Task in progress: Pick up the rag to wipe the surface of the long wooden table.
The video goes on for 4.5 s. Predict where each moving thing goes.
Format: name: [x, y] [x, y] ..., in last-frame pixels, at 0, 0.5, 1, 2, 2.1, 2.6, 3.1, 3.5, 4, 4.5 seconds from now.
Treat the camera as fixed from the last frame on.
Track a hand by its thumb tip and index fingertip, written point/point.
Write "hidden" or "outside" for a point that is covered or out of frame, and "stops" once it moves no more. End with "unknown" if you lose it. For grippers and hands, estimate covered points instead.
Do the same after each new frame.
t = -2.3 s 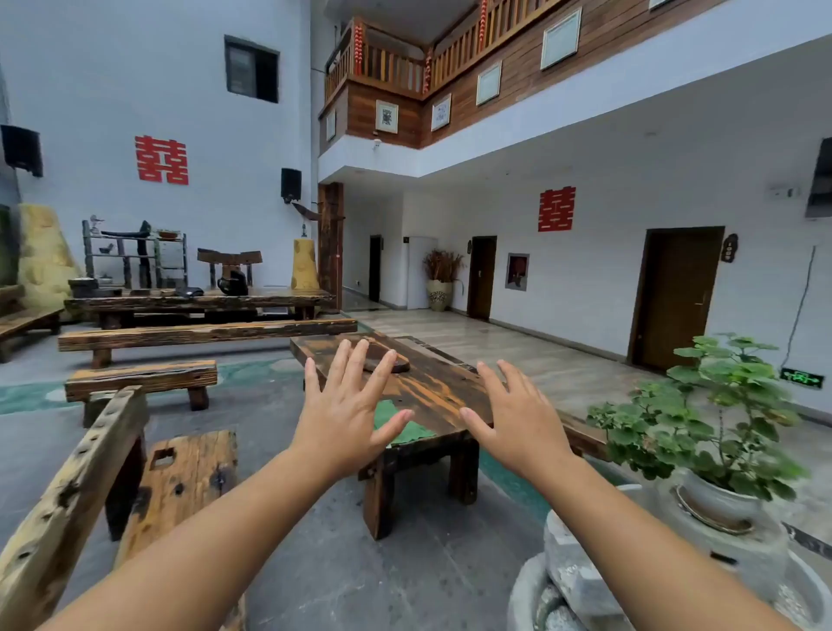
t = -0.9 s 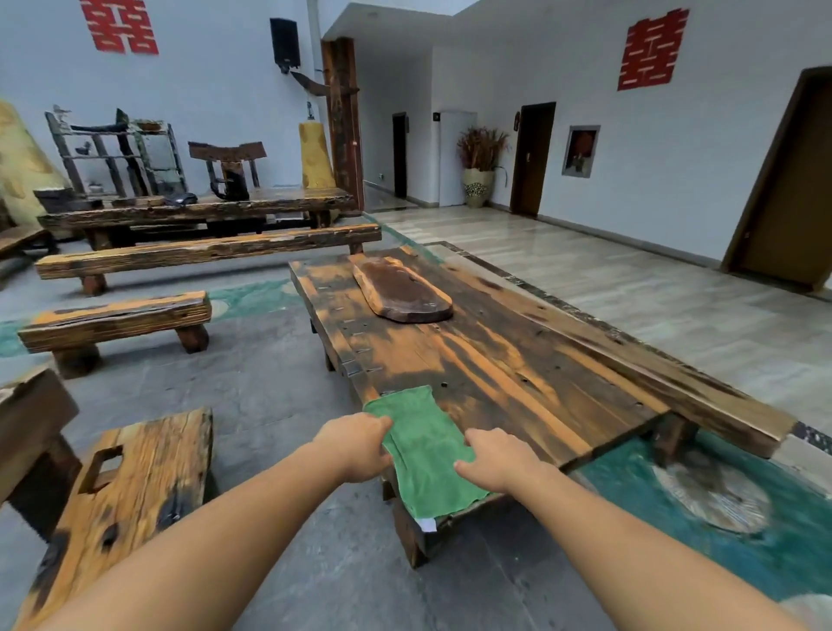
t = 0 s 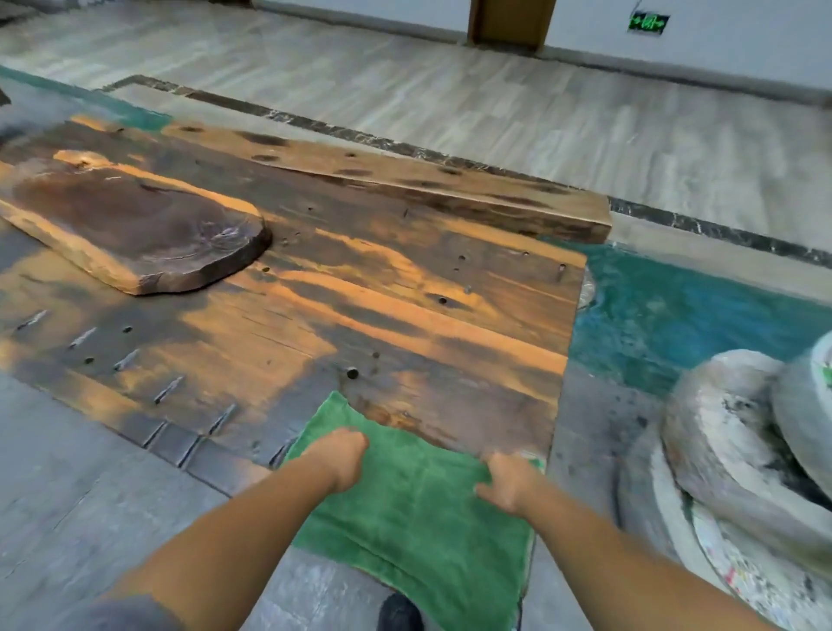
green cloth rag: [416, 510] [421, 524] [509, 538] [709, 262] [702, 230] [699, 163] [661, 138] [637, 140] [640, 161] [588, 201]
left hand: [348, 462]/[359, 446] [354, 458]/[374, 441] [451, 473]/[434, 471] [651, 232]/[634, 231] [649, 208]/[633, 206] [648, 147]/[633, 148] [622, 138]/[607, 142] [615, 150]/[606, 157] [633, 173]/[629, 180] [563, 213]/[567, 209]
right hand: [474, 486]/[488, 479] [486, 504]/[490, 470] [585, 510]/[590, 518] [800, 261]/[799, 262] [792, 240]/[788, 239] [753, 161]/[761, 161] [701, 125]/[714, 120] [670, 126]/[677, 121] [645, 137]/[653, 130] [581, 183]/[571, 181]

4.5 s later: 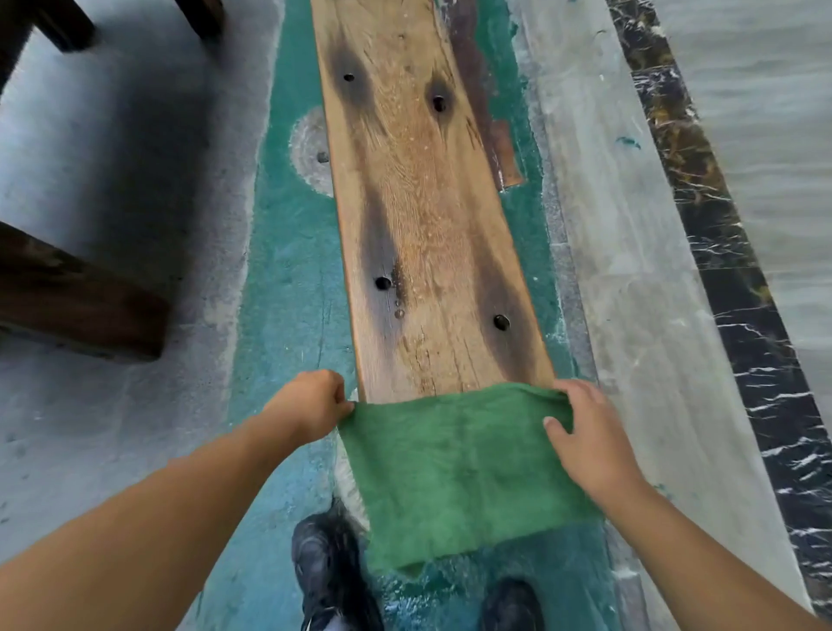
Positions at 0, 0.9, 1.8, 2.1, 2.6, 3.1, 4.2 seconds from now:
green cloth rag: [465, 471] [462, 432] [415, 242] [400, 196] [378, 150] [364, 88] outside
left hand: [345, 404]/[331, 410] [414, 422]/[447, 386] [373, 230]/[407, 206] [360, 188]/[391, 162] [340, 145]/[368, 122] [330, 82]/[357, 65] outside
right hand: [547, 423]/[550, 391] [465, 410]/[496, 367] [415, 228]/[450, 204] [400, 185]/[432, 159] [378, 145]/[406, 117] [364, 80]/[391, 54] outside

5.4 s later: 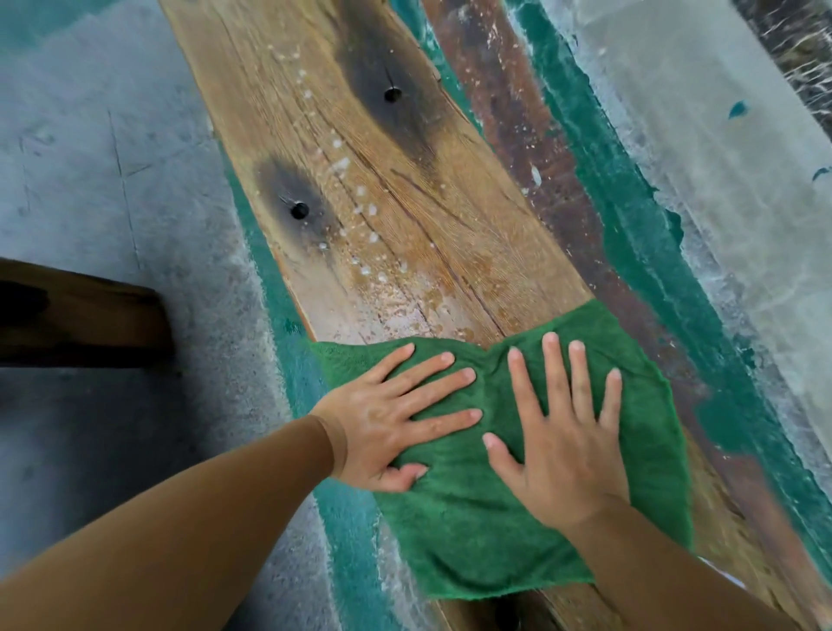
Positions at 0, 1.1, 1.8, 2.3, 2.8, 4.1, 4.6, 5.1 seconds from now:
green cloth rag: [510, 455] [397, 249] [345, 152] [314, 90] [286, 27] outside outside outside
left hand: [425, 456]/[471, 398] [329, 264]/[368, 214] [284, 170]/[320, 125] [256, 111]/[289, 68] [232, 52]/[264, 11] outside outside outside
right hand: [491, 432]/[522, 355] [385, 229]/[415, 168] [336, 133]/[365, 79] [309, 72]/[334, 20] [276, 8]/outside outside outside outside

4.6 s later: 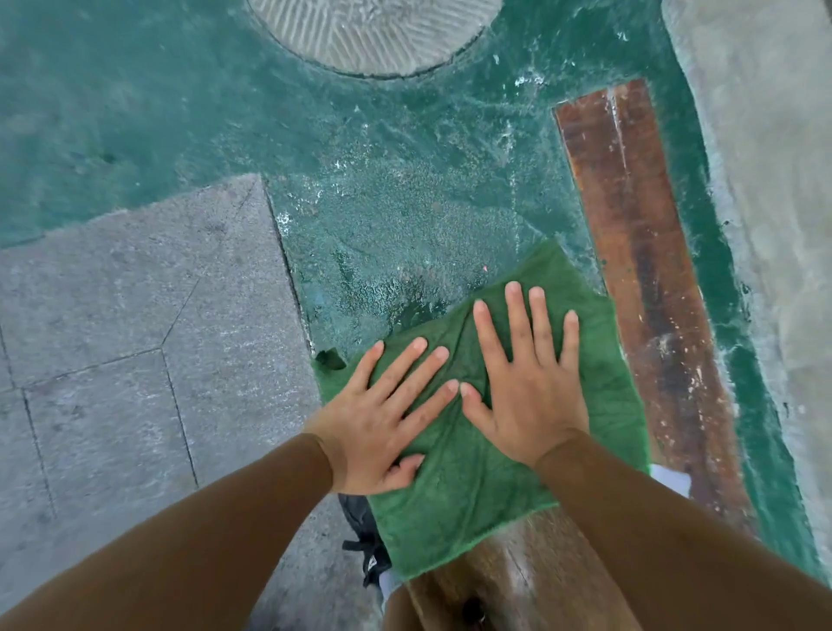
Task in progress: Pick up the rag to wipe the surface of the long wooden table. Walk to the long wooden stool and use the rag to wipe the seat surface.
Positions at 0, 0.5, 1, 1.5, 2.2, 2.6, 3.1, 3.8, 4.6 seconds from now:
green cloth rag: [481, 416] [456, 415] [410, 440] outside hidden hidden hidden hidden outside
left hand: [419, 451]/[447, 374] [419, 394]/[413, 324] [339, 350]/[328, 389] outside unknown
right hand: [465, 382]/[487, 304] [458, 301]/[477, 249] [347, 355]/[386, 350] outside unknown

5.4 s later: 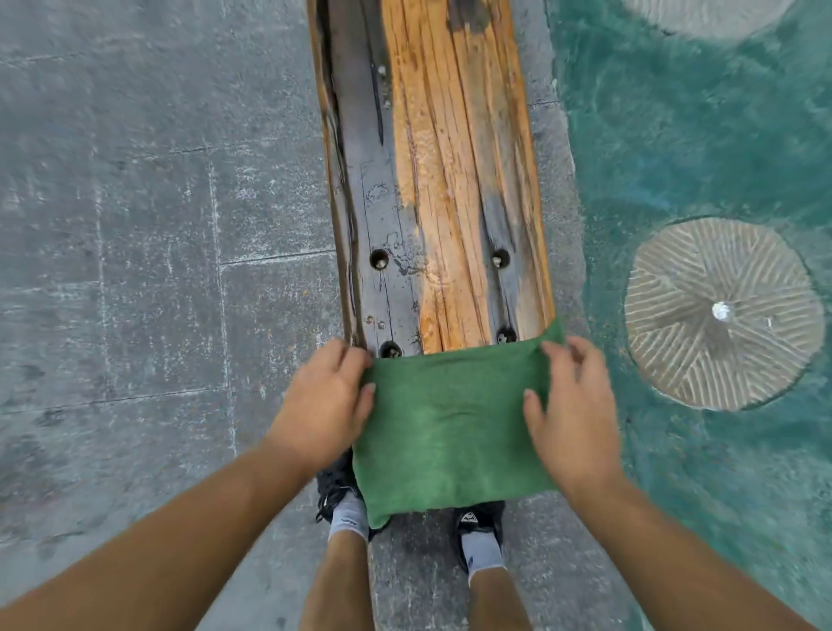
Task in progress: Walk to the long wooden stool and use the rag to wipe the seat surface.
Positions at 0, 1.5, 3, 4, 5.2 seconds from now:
green cloth rag: [452, 429] [434, 215] outside outside outside
left hand: [366, 388]/[361, 367] [413, 190]/[406, 152] outside outside outside
right hand: [528, 394]/[547, 348] [429, 180]/[449, 140] outside outside outside

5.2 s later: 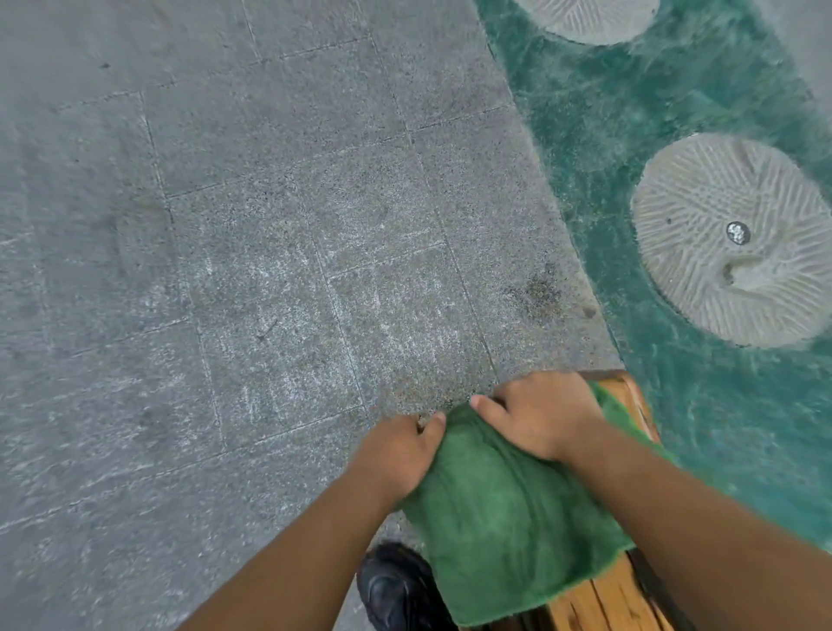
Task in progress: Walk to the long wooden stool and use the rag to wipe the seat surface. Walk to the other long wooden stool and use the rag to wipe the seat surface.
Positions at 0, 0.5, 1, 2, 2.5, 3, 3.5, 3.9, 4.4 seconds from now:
green cloth rag: [514, 507] outside hidden hidden hidden hidden hidden outside outside
left hand: [447, 411]/[432, 454] outside unknown
right hand: [471, 396]/[505, 408] [144, 591]/[166, 575] unknown

